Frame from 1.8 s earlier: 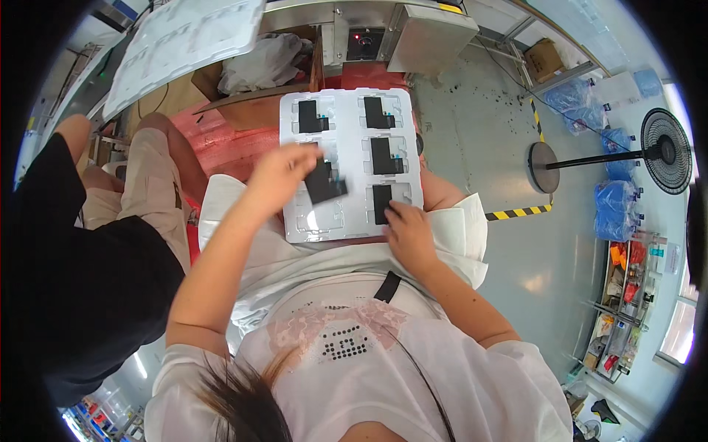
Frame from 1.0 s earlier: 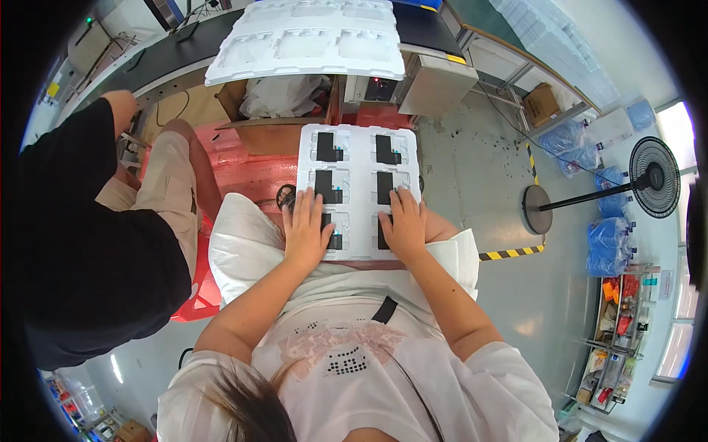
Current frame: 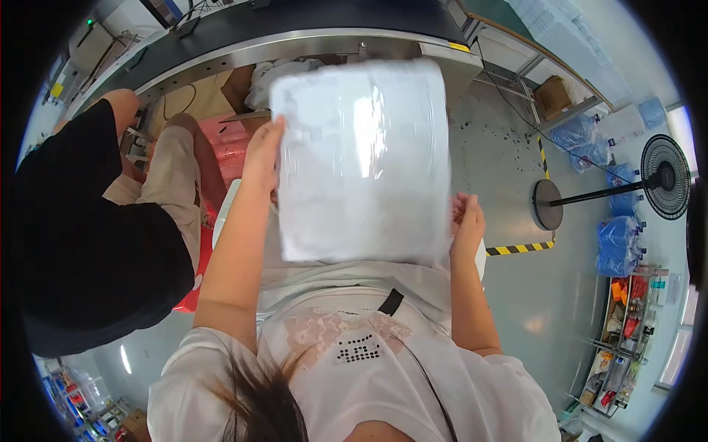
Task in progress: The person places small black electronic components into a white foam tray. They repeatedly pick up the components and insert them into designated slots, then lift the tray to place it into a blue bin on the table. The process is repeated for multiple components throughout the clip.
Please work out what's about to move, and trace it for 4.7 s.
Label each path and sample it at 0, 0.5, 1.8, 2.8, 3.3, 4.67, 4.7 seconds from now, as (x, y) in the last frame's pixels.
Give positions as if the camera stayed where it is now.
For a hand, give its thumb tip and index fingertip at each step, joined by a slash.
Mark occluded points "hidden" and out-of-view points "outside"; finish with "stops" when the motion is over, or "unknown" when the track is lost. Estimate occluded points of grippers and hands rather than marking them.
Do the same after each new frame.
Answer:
white six-slot tray: (362, 162) (359, 189) stops
black electronic component: (261, 3) (261, 3) outside (388, 146) stops
black electronic component: (188, 28) (188, 28) hidden (330, 143) stops
black electronic component: (133, 59) (133, 59) (133, 59) (133, 59) (133, 59) (385, 183) (386, 184)
black electronic component: hidden hidden (177, 28) (177, 28) (177, 28) (330, 186) (331, 185)
left hand: (281, 120)/(290, 120) (306, 157)/(299, 146) outside (336, 154)/(332, 134) (306, 170)/(297, 165) (326, 182)/(323, 161) (328, 185)/(323, 160)
right hand: (472, 197)/(458, 195) (415, 172)/(417, 183) outside/(439, 1) (390, 189)/(402, 165) (423, 197)/(436, 206) (382, 217)/(387, 193) (380, 224)/(386, 201)

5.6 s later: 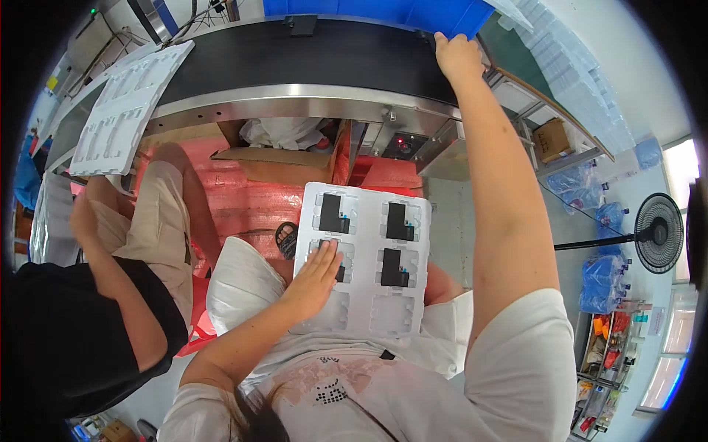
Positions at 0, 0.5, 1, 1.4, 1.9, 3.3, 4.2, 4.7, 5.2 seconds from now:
white six-slot tray: (363, 262) (363, 262) (363, 262) (363, 262) (363, 262) (363, 262) (315, 230) (335, 251) hidden
white six-slot tray: (125, 108) (125, 108) (125, 108) (125, 108) (125, 108) (428, 171) (384, 266) (420, 248) (359, 259)
black electronic component: (429, 40) (475, 80) (386, 312) (383, 303) (387, 300) (388, 365) hidden hidden hidden
black electronic component: (302, 25) (304, 118) (314, 231) (325, 306) (327, 302) (325, 297) (324, 295) (324, 294) hidden
left hand: (332, 282)/(339, 255) (382, 28)/(352, 18) (393, 54)/(381, 43) (323, 295)/(328, 286) (339, 242)/(302, 204) (321, 320)/(325, 304) (311, 288)/(281, 265) (324, 305)/(289, 270) (296, 278)/(290, 262)
right hand: (440, 37)/(456, 41) (481, 83)/(487, 77) (390, 318)/(393, 294) (384, 336)/(386, 322) (380, 338)/(378, 325) (424, 311)/(450, 288) (435, 286)/(438, 280) (470, 280)/(462, 277) (438, 244)/(457, 239)

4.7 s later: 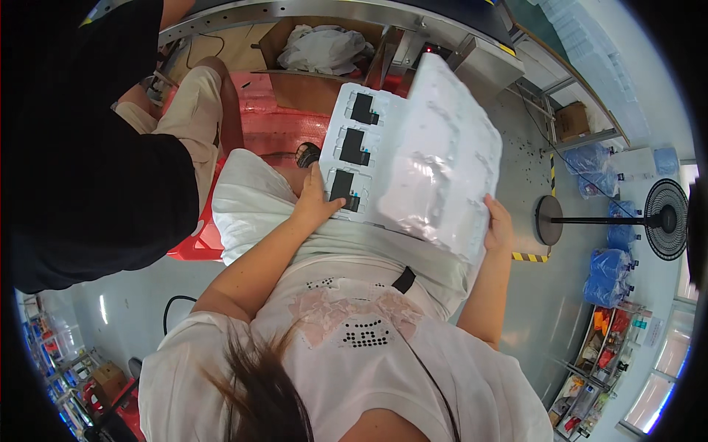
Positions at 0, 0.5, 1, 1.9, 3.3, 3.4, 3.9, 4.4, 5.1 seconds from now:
white six-slot tray: (440, 160) (382, 164) stops
black electronic component: hidden outside (499, 7) (439, 112) (427, 123) (427, 123) (427, 123) (421, 123) (420, 126)
black electronic component: hidden outside (365, 8) (366, 99) (364, 104) (364, 104) (364, 104) (362, 118) (360, 116)
black electronic component: hidden outside outside outside (443, 92) (434, 144) (415, 166) stops
black electronic component: hidden (185, 0) (185, 0) (185, 0) hidden hidden (357, 156) (352, 148) (352, 148)
left hand: (342, 202)/(313, 163) (318, 172)/(314, 158) outside (370, 78)/(373, 77) outside outside (355, 146)/(365, 130) (359, 123)/(369, 95) (367, 102)/(366, 94)
right hand: (487, 196)/(479, 195) (458, 155)/(476, 158) (493, 7)/(499, 19) (448, 112)/(438, 102) (452, 85)/(451, 71) (440, 144)/(436, 132) (432, 193)/(443, 174) (430, 131)/(439, 109) outside

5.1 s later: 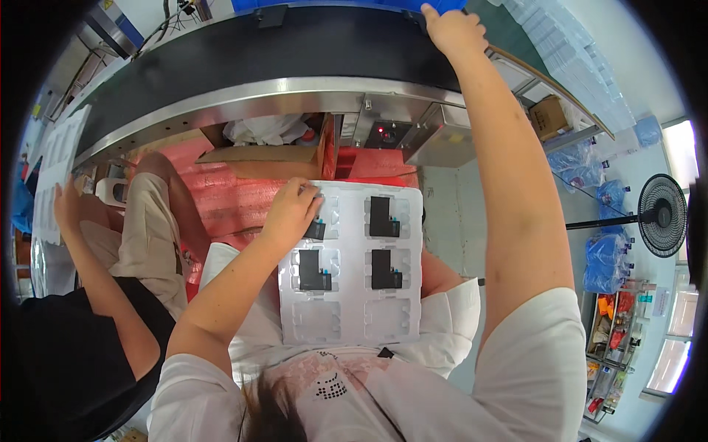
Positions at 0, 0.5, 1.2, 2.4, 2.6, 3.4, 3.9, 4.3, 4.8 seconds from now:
white six-slot tray: (58, 171) (58, 171) (58, 171) (58, 171) (58, 171) (58, 171) (423, 95) (468, 159) (516, 404)
black electronic component: (314, 225) (310, 217) (310, 217) (310, 217) (310, 217) (310, 217) (325, 212) (323, 206) (305, 226)
black electronic component: (421, 19) (461, 44) (387, 329) (378, 325) (383, 319) stops
black electronic component: (271, 17) (280, 103) (317, 274) (315, 308) stops
left hand: (319, 201)/(316, 191) (360, 10)/outside (309, 253)/(316, 243) (313, 304)/(303, 282) (311, 304)/(300, 281) (291, 280)/(280, 265) (329, 189)/(315, 180) (328, 193)/(307, 183) (355, 206)/(364, 202)
right hand: (434, 16)/(455, 15) (468, 31)/(477, 29) (388, 331)/(389, 314) (384, 330)/(392, 312) (397, 326)/(406, 308) (412, 278)/(419, 273) (473, 165)/(471, 130) (505, 222)/(515, 193) (516, 361)/(545, 336)

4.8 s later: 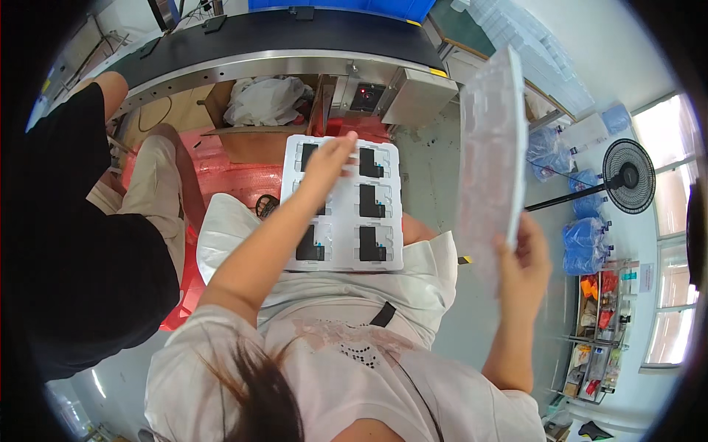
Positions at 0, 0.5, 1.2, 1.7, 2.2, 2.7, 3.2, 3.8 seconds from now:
white six-slot tray: (492, 166) (346, 202) stops
black electronic component: (303, 13) (303, 13) (408, 24) (403, 96) (372, 162) stops
black electronic component: (215, 23) (215, 23) hidden hidden (317, 147) (315, 154) stops
black electronic component: (148, 49) (148, 49) (148, 49) (148, 49) (148, 49) (148, 49) (388, 17) (382, 189)
black electronic component: hidden hidden (255, 8) (255, 8) (255, 8) hidden hidden (332, 101)
left hand: (351, 134)/(355, 144) (292, 187)/(284, 175) (348, 10)/(339, 1) (353, 17)/(345, 18) (320, 136)/(320, 130) (310, 153)/(307, 135) (323, 10)/(308, 11) (315, 92)/(312, 85)
right hand: (499, 236)/(518, 212) (340, 248)/(346, 211) (410, 26)/(424, 30) (409, 98)/(413, 83) (373, 185)/(371, 168) (389, 89)/(397, 74) (396, 25)/(415, 26) (381, 197)/(377, 183)

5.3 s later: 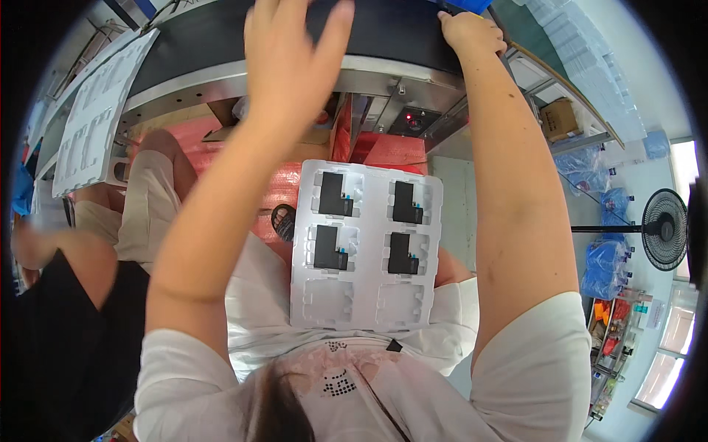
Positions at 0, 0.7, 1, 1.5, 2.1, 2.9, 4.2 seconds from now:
white six-slot tray: (366, 245) (366, 245) (366, 245) (366, 245) (366, 245) (362, 286) hidden
white six-slot tray: (100, 114) (100, 114) (100, 114) (100, 114) (100, 114) (385, 237) (365, 254)
black electronic component: (447, 10) (412, 292) (396, 299) (399, 295) (396, 299) (398, 303) hidden
black electronic component: hidden (376, 164) (329, 300) (333, 306) (330, 313) (330, 313) hidden
left hand: (340, 13)/outside (350, 138)/(338, 113) (332, 282)/(335, 274) (332, 278)/(328, 269) (335, 255)/(308, 222) (249, 213)/(271, 200) (260, 206)/(260, 192)
right hand: (440, 14)/(471, 22) (414, 279)/(408, 267) (406, 303)/(403, 292) (398, 302)/(400, 280) (413, 317)/(404, 309) (438, 298)/(434, 285) (458, 173)/(463, 164)

